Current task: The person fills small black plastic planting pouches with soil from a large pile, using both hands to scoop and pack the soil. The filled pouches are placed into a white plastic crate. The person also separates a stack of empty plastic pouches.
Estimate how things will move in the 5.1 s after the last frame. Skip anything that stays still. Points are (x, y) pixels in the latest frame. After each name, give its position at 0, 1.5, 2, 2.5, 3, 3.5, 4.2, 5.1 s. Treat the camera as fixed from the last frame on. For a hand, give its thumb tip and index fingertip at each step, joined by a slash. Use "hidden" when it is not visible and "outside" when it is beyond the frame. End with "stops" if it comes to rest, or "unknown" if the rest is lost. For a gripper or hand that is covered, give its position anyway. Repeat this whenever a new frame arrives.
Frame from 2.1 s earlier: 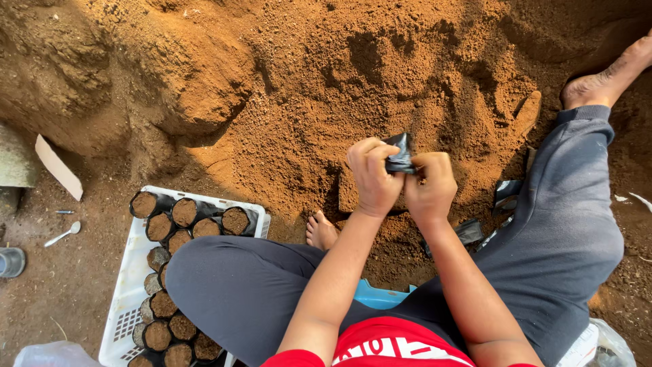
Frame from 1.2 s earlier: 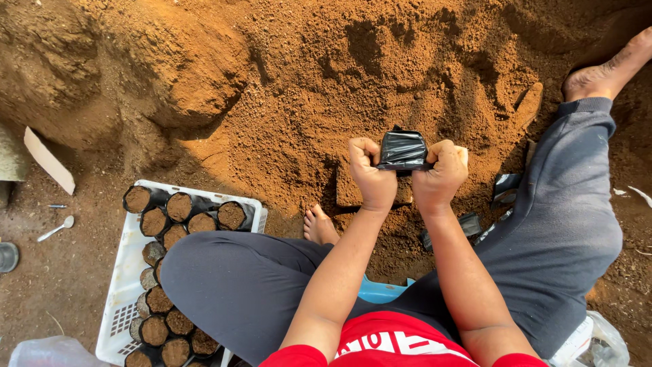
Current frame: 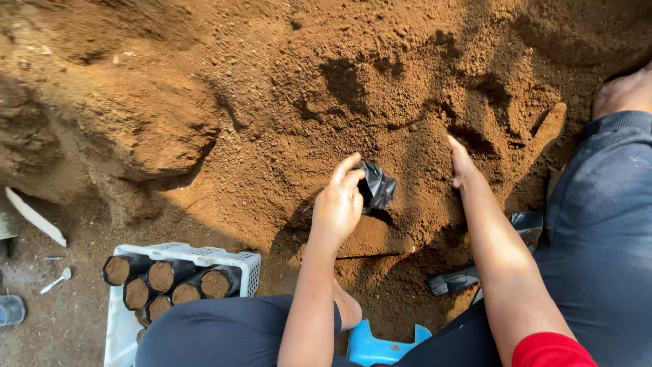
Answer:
black plastic planting pouch: (376, 188) (366, 188) (365, 209) (370, 204) (365, 199) (375, 212) (378, 226) (392, 221)
left hand: (354, 191)/(361, 177) (343, 207)/(356, 183) (350, 218)/(353, 192) (347, 222)/(358, 196) (339, 198)/(346, 185) (311, 193)/(359, 192) (300, 205)/(359, 203) (317, 218)/(366, 192)
right hand: (445, 135)/(446, 139) (376, 195)/(377, 171) (377, 164)/(374, 167) (376, 193)/(378, 178) (361, 211)/(367, 208) (372, 211)/(378, 213) (373, 227)/(379, 221) (387, 231)/(389, 220)

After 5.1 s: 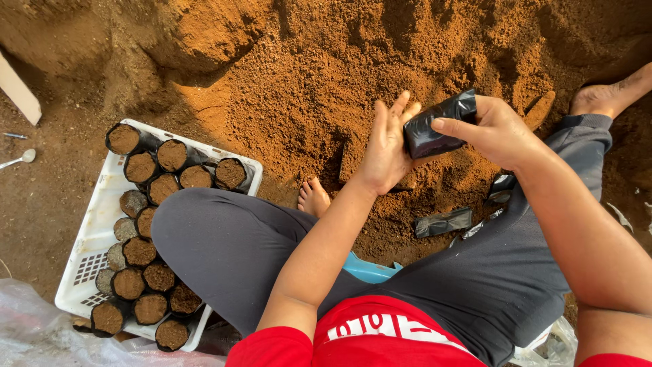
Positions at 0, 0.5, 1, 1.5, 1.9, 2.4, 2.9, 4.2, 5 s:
black plastic planting pouch: (439, 126) (459, 126) (410, 177) (397, 151) (397, 151) (395, 148) (396, 155) stops
left hand: (379, 103)/(419, 99) (429, 173)/(433, 170) (394, 115)/(389, 115) (382, 75)/(363, 65) (429, 82)/(422, 78) (387, 148)/(400, 146) (381, 150)/(379, 144) (386, 137)/(377, 135) (381, 156)/(368, 174)
right hand: (439, 128)/(437, 125) (463, 134)/(487, 145) (419, 176)/(423, 171) (459, 92)/(455, 89) (459, 94)/(440, 94) (460, 81)/(434, 85) (418, 96)/(410, 109) (414, 172)/(410, 148) (410, 177)/(402, 153)

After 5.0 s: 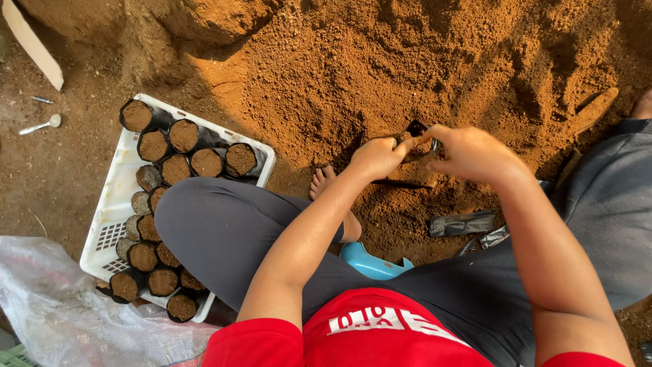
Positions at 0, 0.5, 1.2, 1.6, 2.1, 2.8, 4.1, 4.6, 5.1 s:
black plastic planting pouch: (420, 144) (408, 149) (413, 169) (409, 151) (423, 145) (410, 148) (412, 145) (394, 150) (412, 149)
left hand: (407, 143)/(391, 161) (407, 170)/(405, 183) (430, 152)/(434, 151) (400, 144)/(382, 142) (411, 142)/(402, 151) (406, 82)/(387, 74) (397, 154)/(393, 138) (384, 137)/(385, 136) (403, 144)/(395, 149)
right hand: (436, 170)/(430, 143) (429, 171)/(427, 171) (431, 179)/(432, 174) (424, 157)/(445, 149) (439, 141)/(443, 153) (490, 101)/(491, 105) (454, 95)/(445, 107) (411, 138)/(425, 147) (430, 136)/(444, 142)

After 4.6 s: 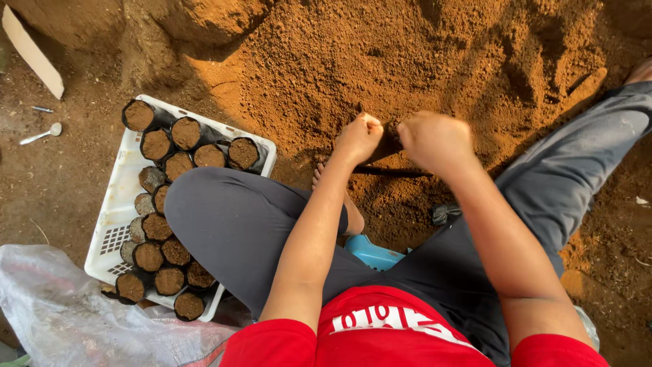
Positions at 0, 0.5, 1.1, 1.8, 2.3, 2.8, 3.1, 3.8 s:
black plastic planting pouch: (389, 141) (406, 140) (406, 128) (400, 143) (397, 136) (338, 68) (140, 89) (113, 202)
left hand: (379, 128)/(379, 128) (398, 134)/(390, 140) (389, 128)/(387, 130) (386, 142)/(380, 149) (381, 138)/(376, 145) (322, 54)/(317, 73) (122, 72)/(123, 96) (114, 215)/(125, 221)
right hand: (406, 128)/(420, 137) (424, 126)/(437, 131) (430, 124)/(438, 137) (418, 138)/(428, 146) (413, 132)/(422, 137) (365, 48)/(381, 61) (176, 56)/(205, 63) (127, 183)/(137, 175)

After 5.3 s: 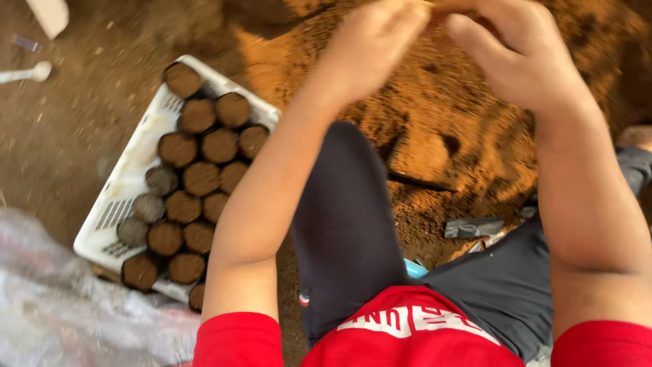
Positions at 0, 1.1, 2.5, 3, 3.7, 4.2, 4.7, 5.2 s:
black plastic planting pouch: hidden (502, 146) (457, 121) (535, 142) (505, 142) (500, 144) (492, 146) (493, 143)
flat black plastic pouch: (474, 227) (506, 146) (513, 135) (432, 226) stops
left hand: (424, 9)/outside (506, 151)/(502, 132) (452, 114)/(467, 95) (497, 151)/(494, 156) (497, 149)/(483, 155) (472, 144)/(480, 128) (481, 143)/(472, 140) (478, 138)/(475, 140)
right hand: (460, 27)/(442, 22) (492, 160)/(499, 153) (528, 139)/(524, 139) (569, 147)/(574, 144) (517, 159)/(539, 153) (516, 160)/(529, 160) (504, 152)/(523, 157) (506, 143)/(516, 155)

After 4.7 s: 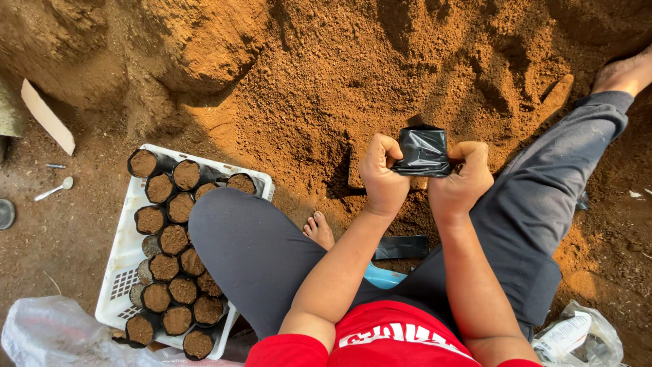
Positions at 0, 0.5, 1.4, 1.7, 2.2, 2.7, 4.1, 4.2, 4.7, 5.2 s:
black plastic planting pouch: (422, 151) (419, 150) (411, 137) (410, 143) (407, 137) (395, 126) (405, 122) (404, 126) (400, 108) (399, 127)
left hand: (412, 151)/(396, 154) (405, 149)/(397, 154) (397, 141)/(383, 133) (403, 144)/(386, 143) (390, 149)/(382, 133) (376, 112)/(388, 103) (390, 108)/(390, 108) (394, 107)/(398, 103) (394, 93)/(397, 76) (392, 113)/(396, 114)
right hand: (440, 151)/(456, 152) (433, 145)/(443, 155) (429, 144)/(441, 145) (425, 143)/(438, 156) (423, 141)/(434, 139) (480, 28)/(482, 27) (458, 60)/(439, 74) (452, 49)/(433, 63) (409, 123)/(408, 119) (400, 140)/(405, 126)

